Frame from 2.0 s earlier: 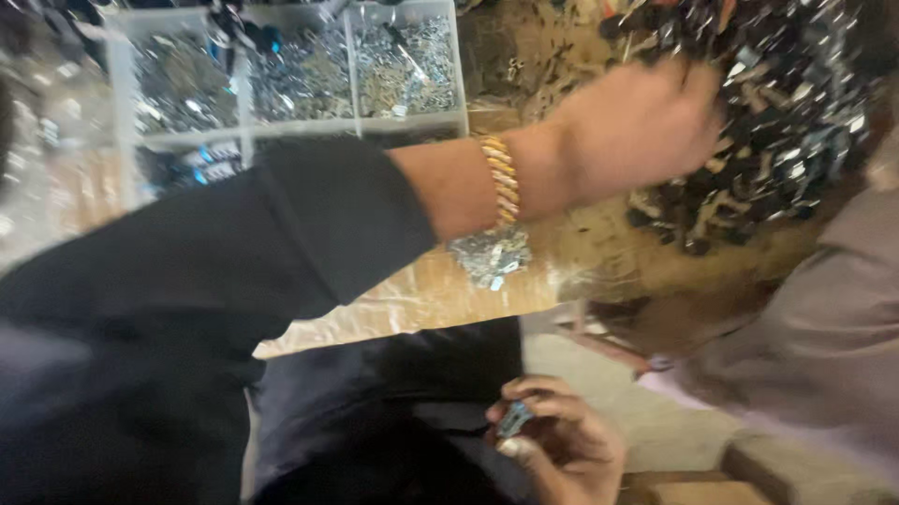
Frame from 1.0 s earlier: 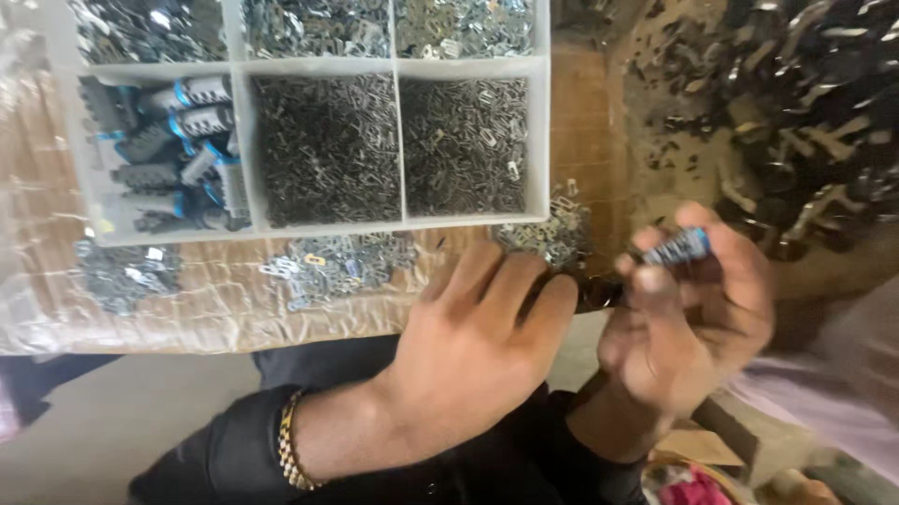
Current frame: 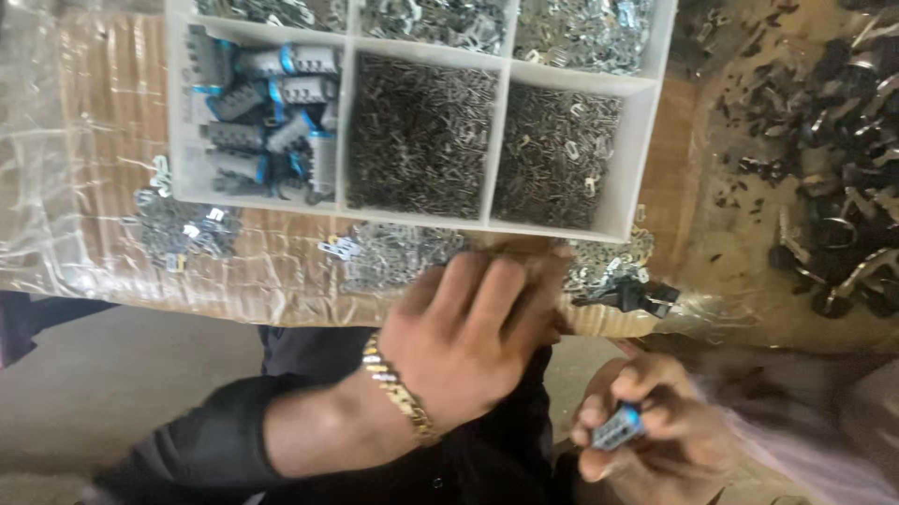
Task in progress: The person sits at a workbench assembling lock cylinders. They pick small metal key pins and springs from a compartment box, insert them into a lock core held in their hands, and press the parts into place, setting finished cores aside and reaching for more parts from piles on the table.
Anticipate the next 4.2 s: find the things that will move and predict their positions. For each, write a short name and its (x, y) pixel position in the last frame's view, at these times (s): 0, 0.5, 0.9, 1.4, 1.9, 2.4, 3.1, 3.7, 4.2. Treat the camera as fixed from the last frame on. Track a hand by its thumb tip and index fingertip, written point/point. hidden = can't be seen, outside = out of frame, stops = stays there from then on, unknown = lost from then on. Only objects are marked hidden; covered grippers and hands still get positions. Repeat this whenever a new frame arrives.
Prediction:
grey lock core with blue ring: (615, 426) (559, 416) (578, 426) (486, 384) (476, 372) (453, 388) (497, 383) (491, 372) (545, 407)
left hand: (544, 309)/(565, 232) (445, 392)/(467, 360) (482, 384)/(505, 345) (435, 380)/(433, 372) (411, 395)/(413, 373) (323, 343)/(275, 285) (289, 328)/(277, 308) (464, 407)/(476, 373) (502, 376)/(537, 340)
right hand: (616, 428)/(612, 365) (554, 455)/(594, 421) (560, 444)/(609, 405) (479, 417)/(503, 358) (469, 399)/(484, 349) (469, 367)/(453, 338) (493, 414)/(506, 352) (473, 408)/(489, 356) (538, 441)/(557, 382)

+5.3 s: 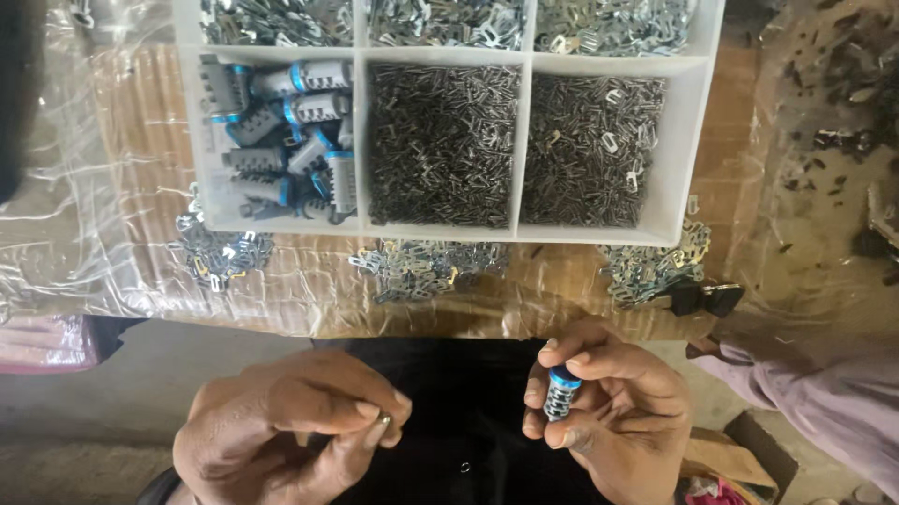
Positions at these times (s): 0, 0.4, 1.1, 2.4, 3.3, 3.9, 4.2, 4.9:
grey lock core with blue ring: (560, 393) (555, 390) (484, 413) (539, 387) (534, 360) (512, 408) (620, 399) (626, 423)
left hand: (370, 414)/(357, 413) (467, 390)/(469, 375) (454, 407)/(442, 375) (370, 335)/(338, 286) (497, 384)/(505, 375) (492, 427)/(493, 374) (583, 321)/(607, 233) (528, 342)/(552, 306)
right hand: (560, 428)/(576, 366) (556, 420)/(572, 356) (493, 446)/(493, 392) (537, 411)/(543, 355) (527, 398)/(546, 347) (526, 422)/(533, 387) (614, 432)/(643, 385) (607, 449)/(647, 397)

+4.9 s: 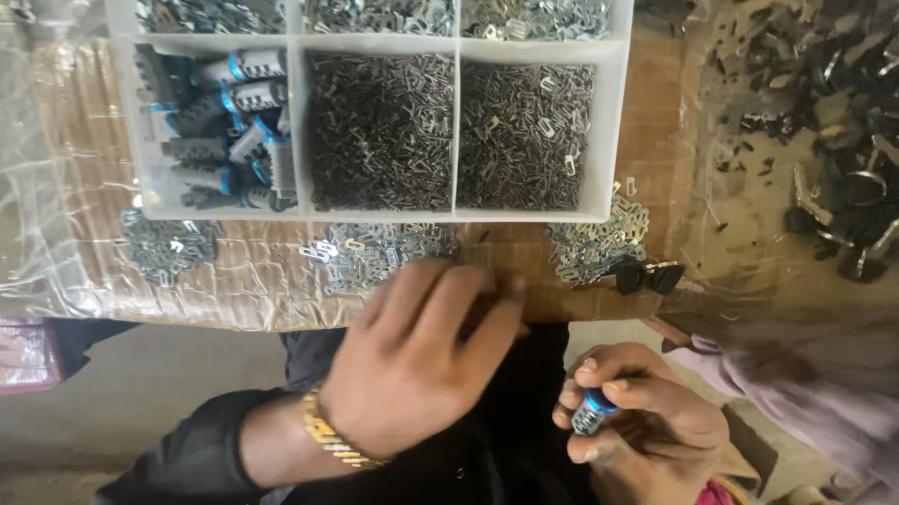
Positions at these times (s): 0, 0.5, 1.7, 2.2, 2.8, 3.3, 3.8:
grey lock core with blue ring: (591, 411) (538, 387) (524, 381) (493, 396) (524, 418) (526, 394) (547, 335)
left hand: (491, 333)/(512, 296) (477, 424)/(486, 399) (396, 354)/(377, 350) (448, 436)/(462, 414) (502, 455)/(517, 440) (513, 413)/(533, 364) (524, 342)/(529, 307)
right hand: (574, 438)/(609, 384) (540, 420)/(560, 362) (516, 420)/(542, 352) (498, 428)/(502, 382) (539, 446)/(535, 396) (528, 402)/(539, 345) (550, 359)/(561, 321)

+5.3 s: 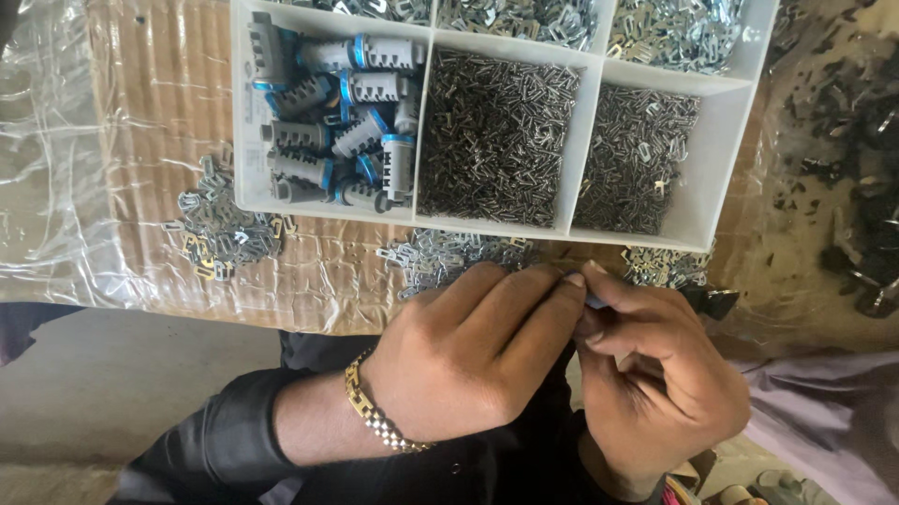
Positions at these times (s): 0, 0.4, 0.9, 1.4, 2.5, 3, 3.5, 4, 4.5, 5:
grey lock core with blue ring: (590, 296) (537, 434) (550, 391) (570, 368) (572, 353) (564, 359) (601, 370) (555, 361) (540, 350) (543, 344)
left hand: (542, 329)/(572, 274) (508, 441)/(510, 422) (515, 377)/(510, 363) (484, 129)/(481, 120) (555, 389)/(589, 367) (541, 421)/(587, 351) (508, 356)/(530, 326) (424, 370)/(422, 367) (512, 368)/(526, 350) (525, 356)/(546, 330)
right hand: (582, 311)/(602, 326) (529, 451)/(553, 404) (534, 407)/(552, 378) (567, 361)/(584, 326) (548, 371)/(594, 353) (548, 361)/(587, 350) (585, 372)/(633, 352) (540, 363)/(580, 354) (535, 349)/(570, 341) (528, 342)/(562, 341)

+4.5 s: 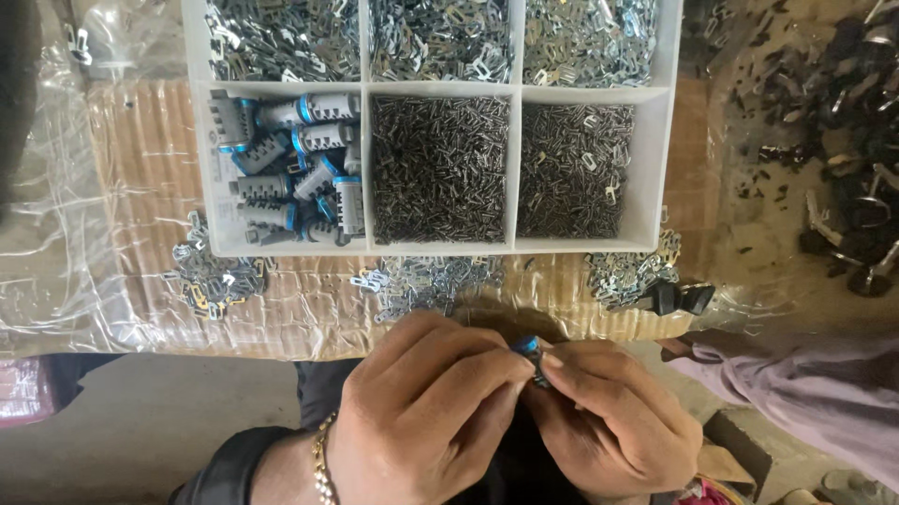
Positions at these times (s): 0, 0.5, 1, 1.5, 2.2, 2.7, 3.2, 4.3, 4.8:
grey lock core with blue ring: (532, 359) (531, 353) (579, 381) (825, 335) (550, 417) hidden hidden hidden hidden
bunch of black-headed keys: (678, 297) (678, 297) (678, 297) (741, 334) (441, 450) hidden hidden hidden hidden
grey lock core with blue ring: hidden hidden hidden hidden hidden hidden (582, 74) (548, 157) (544, 172)
left hand: (502, 380)/(509, 361) (511, 366)/(523, 340) (549, 391)/(547, 350) (699, 337)/(707, 321) (475, 431)/(473, 418) (330, 173)/(342, 134) (428, 176)/(448, 136) (486, 174)/(483, 141) (513, 170)/(508, 132)
right hand: (529, 359)/(559, 348) (522, 352)/(552, 348) (584, 390)/(612, 381) (820, 323)/(790, 299) (555, 390)/(518, 394) (664, 215)/(702, 146) (583, 119)/(578, 63) (546, 176)/(570, 110) (535, 188)/(563, 141)

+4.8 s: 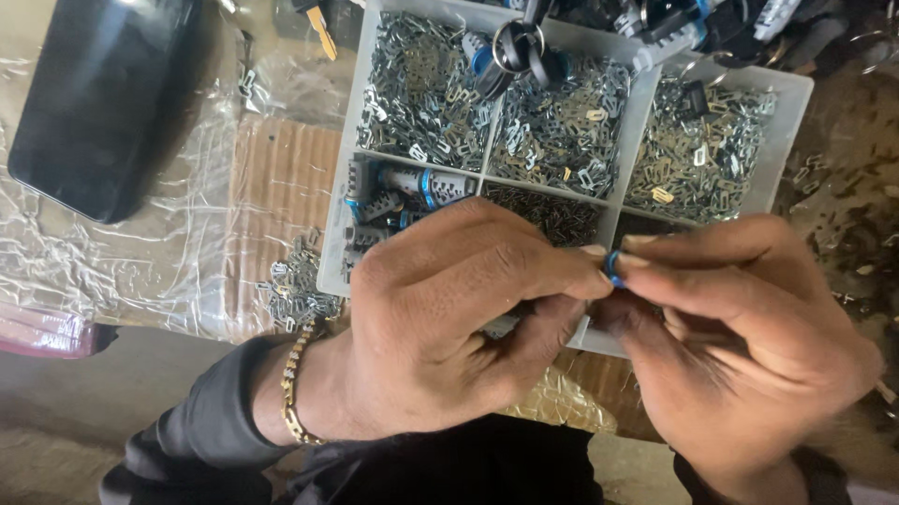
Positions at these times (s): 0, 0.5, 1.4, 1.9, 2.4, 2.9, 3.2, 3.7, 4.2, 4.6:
grey lock core with blue ring: (614, 268) (634, 247) (622, 267) (619, 269) (650, 236) (637, 248) (645, 245) (642, 244) (642, 248) (640, 273)
left hand: (596, 274)/(604, 248) (571, 277)/(573, 253) (563, 283)/(571, 264) (555, 296)/(568, 273) (595, 271)/(567, 250) (572, 279)/(586, 253) (570, 263)/(557, 244) (564, 270)/(569, 251) (569, 241)/(581, 225) (593, 288)/(597, 261)
right hand: (601, 278)/(639, 247) (617, 273)/(670, 207) (624, 284)/(656, 242) (619, 291)/(656, 263) (630, 262)/(689, 193) (625, 271)/(672, 216) (619, 271)/(676, 211) (624, 265)/(674, 212) (625, 270)/(677, 218) (624, 287)/(671, 255)

